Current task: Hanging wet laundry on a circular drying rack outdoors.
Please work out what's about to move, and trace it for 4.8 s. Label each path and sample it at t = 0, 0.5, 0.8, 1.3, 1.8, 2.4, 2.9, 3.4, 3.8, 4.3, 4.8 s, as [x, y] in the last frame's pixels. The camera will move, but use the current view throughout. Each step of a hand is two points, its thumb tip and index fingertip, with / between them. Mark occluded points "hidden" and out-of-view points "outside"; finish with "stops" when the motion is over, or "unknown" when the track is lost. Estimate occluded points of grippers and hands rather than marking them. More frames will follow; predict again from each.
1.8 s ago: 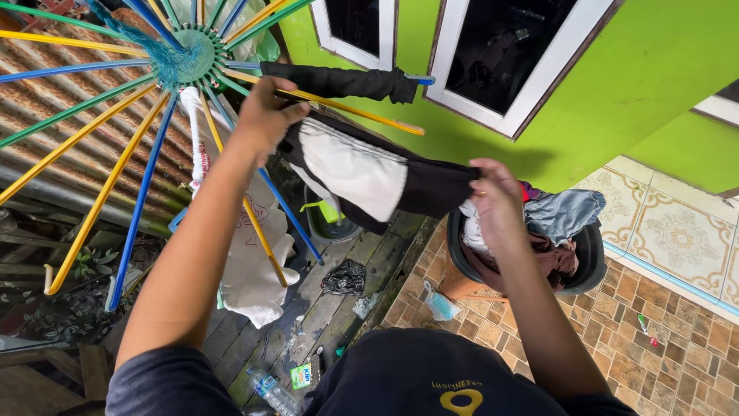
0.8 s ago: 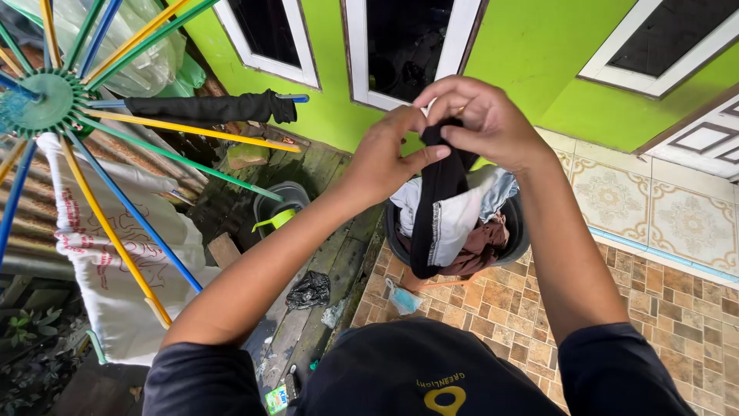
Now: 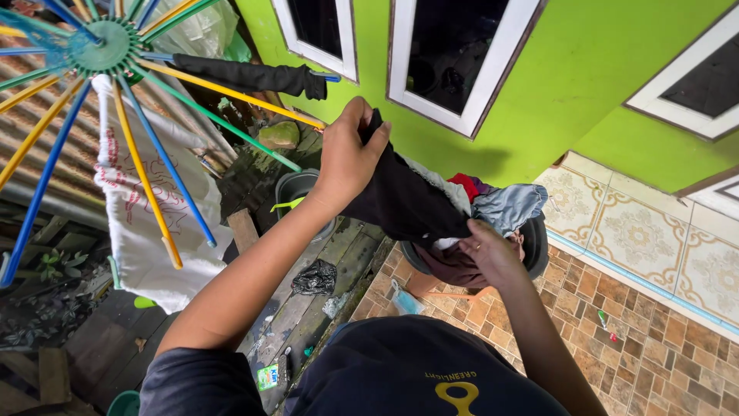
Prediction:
black shorts with white pockets: [404, 196] [419, 229] [454, 213] [446, 244] [393, 226] [383, 202] [369, 198] [383, 191] [417, 187] [394, 213] [385, 212]
left hand: [386, 126]/[362, 126] [368, 206]/[348, 200] [402, 182]/[405, 143] [443, 196]/[429, 185] [412, 173]/[402, 166] [358, 148]/[352, 148] [326, 146]/[319, 150] [320, 166]/[317, 169] [369, 205]/[360, 187] [406, 140]/[387, 138] [373, 146]/[353, 150]
right hand: [472, 222]/[470, 226] [474, 186]/[471, 177] [481, 154]/[472, 161] [448, 178]/[449, 177] [427, 168]/[420, 151] [437, 217]/[428, 222] [415, 261]/[405, 252] [435, 200]/[442, 190] [431, 151]/[428, 127] [410, 182]/[412, 154] [426, 222]/[416, 227]

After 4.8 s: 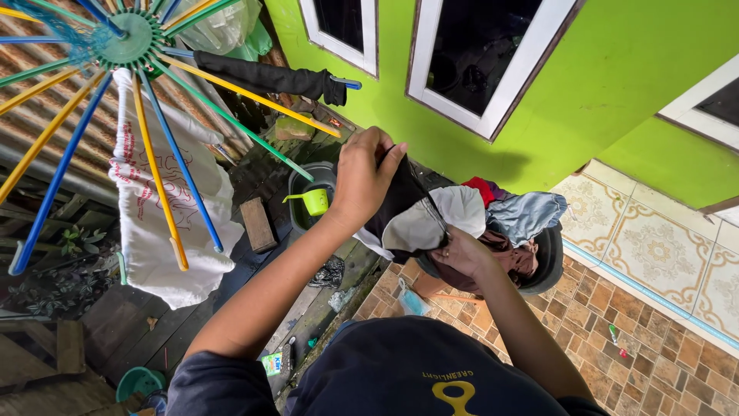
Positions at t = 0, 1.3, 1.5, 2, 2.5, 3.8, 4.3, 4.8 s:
black shorts with white pockets: [406, 214] [360, 186] [333, 159] [269, 110] [266, 120] [275, 138] [279, 151] [330, 144]
circular drying rack with colored spokes: [124, 40] [124, 40] [124, 40] [142, 25] [137, 19] [161, 23] [182, 29] [247, 51]
left hand: [404, 149]/[383, 152] [295, 120]/[290, 122] [268, 95]/[262, 97] [195, 55]/[188, 59] [234, 86]/[224, 59] [198, 77]/[209, 50] [198, 69]/[200, 46] [313, 88]/[318, 82]
right hand: [445, 225]/[434, 229] [444, 194]/[450, 184] [410, 173]/[417, 161] [335, 143]/[342, 116] [317, 142]/[328, 125] [329, 181]/[337, 168] [324, 202]/[333, 188] [413, 215]/[415, 206]

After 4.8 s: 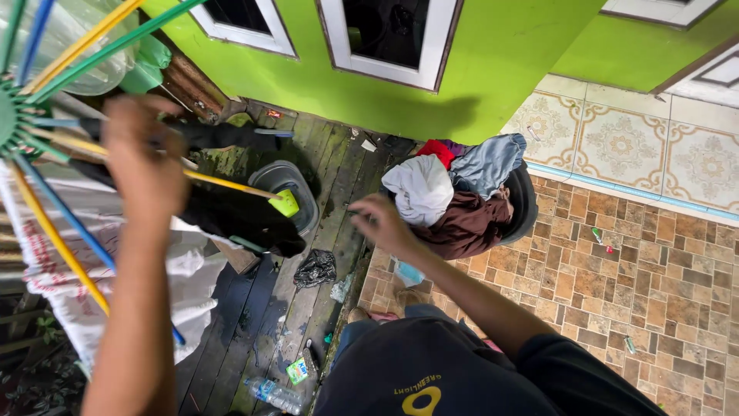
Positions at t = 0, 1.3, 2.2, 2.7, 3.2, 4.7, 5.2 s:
light blue denim shorts: [487, 163] [486, 171] [437, 203] [433, 180] [396, 194] [381, 137] [337, 181]
left hand: [161, 140]/[159, 133] [444, 199]/[440, 191] [447, 155]/[448, 149] [430, 158]/[418, 156] [380, 132]/[368, 119] [313, 152]/[322, 158] [263, 188]/[269, 187]
right hand: [353, 220]/[352, 210] [454, 211]/[457, 195] [464, 170]/[472, 165] [454, 111]/[469, 117] [416, 162]/[414, 137] [410, 96]/[404, 69] [390, 123]/[378, 108]

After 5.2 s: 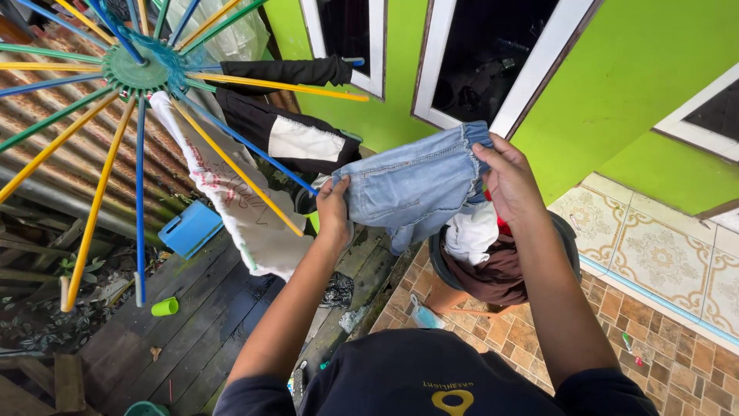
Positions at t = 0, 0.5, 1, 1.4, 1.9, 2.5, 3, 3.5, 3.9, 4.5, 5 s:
light blue denim shorts: [412, 187] [442, 168] [483, 163] [522, 131] [485, 92] [391, 93] [308, 85] [266, 99] [282, 114] [299, 119] [311, 135]
circular drying rack with colored spokes: [139, 69] [139, 69] [139, 69] [139, 69] [139, 69] [167, 43] [128, 57] [106, 60] [117, 40] [126, 38] [153, 44]
left hand: [346, 178]/[351, 179] [370, 143]/[377, 143] [410, 130]/[414, 133] [456, 82]/[447, 91] [412, 31]/[406, 22] [311, 42]/[300, 41] [225, 58]/[210, 60] [156, 62]/[143, 61] [206, 66]/[164, 60] [216, 73]/[185, 56] [229, 76]/[199, 59]
right hand: [479, 147]/[473, 135] [513, 143]/[512, 136] [563, 139]/[567, 137] [606, 116]/[615, 118] [561, 69]/[569, 67] [452, 53]/[451, 52] [364, 43]/[362, 41] [306, 67]/[312, 61] [302, 81]/[308, 61] [325, 91]/[330, 78] [351, 118]/[358, 103]

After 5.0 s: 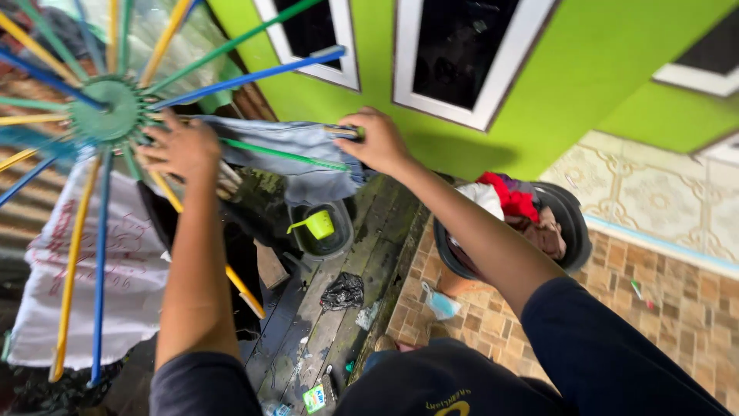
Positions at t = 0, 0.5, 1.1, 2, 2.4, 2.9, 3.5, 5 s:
light blue denim shorts: [294, 156] [291, 115] stops
small red shirt: [509, 198] [509, 198] [526, 203] [538, 193] [563, 195] [575, 168] [602, 179] [442, 187]
circular drying rack with colored spokes: [107, 110] [265, 170] stops
left hand: [197, 121]/[160, 109] [432, 120]/[434, 107] [518, 218]/[515, 200] [527, 221]/[529, 207] [571, 197]/[567, 185] [607, 132]/[603, 124] [539, 83]/[563, 105] [345, 143]/[342, 137]
right hand: [337, 143]/[341, 125] [449, 213]/[453, 198] [548, 231]/[553, 226] [560, 214]/[566, 209] [574, 198]/[579, 190] [564, 222]/[570, 209] [728, 167]/[664, 155] [538, 134]/[528, 145]

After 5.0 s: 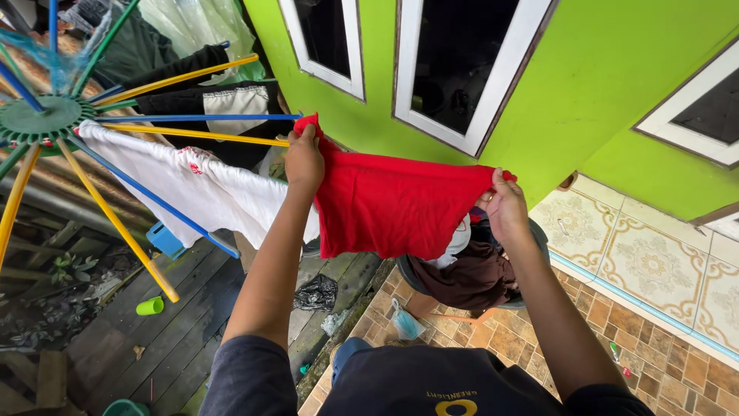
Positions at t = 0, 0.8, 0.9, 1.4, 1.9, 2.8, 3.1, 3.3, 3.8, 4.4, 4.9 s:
small red shirt: [398, 202] [395, 188] [401, 179] [427, 169] [446, 146] [427, 168] [409, 135] [405, 117] [344, 149] [272, 162] [260, 147]
circular drying rack with colored spokes: [40, 116] [59, 97] [67, 93] [100, 56] [122, 50] [82, 108] [82, 108] [82, 105] [49, 116] [21, 129] [42, 132]
left hand: [315, 139]/[314, 133] [327, 134]/[326, 124] [324, 129]/[326, 121] [349, 98]/[350, 91] [348, 71]/[343, 73] [367, 109]/[362, 109] [308, 83]/[307, 85] [295, 77]/[293, 87] [239, 102]/[239, 107] [175, 115]/[166, 110] [143, 115]/[143, 112]
right hand: [500, 169]/[489, 178] [486, 145]/[472, 151] [493, 148]/[478, 154] [538, 141]/[529, 147] [544, 133]/[529, 136] [547, 106]/[527, 99] [516, 94]/[500, 92] [505, 89]/[486, 88] [436, 91]/[422, 99] [336, 104]/[324, 112] [330, 100]/[317, 108]

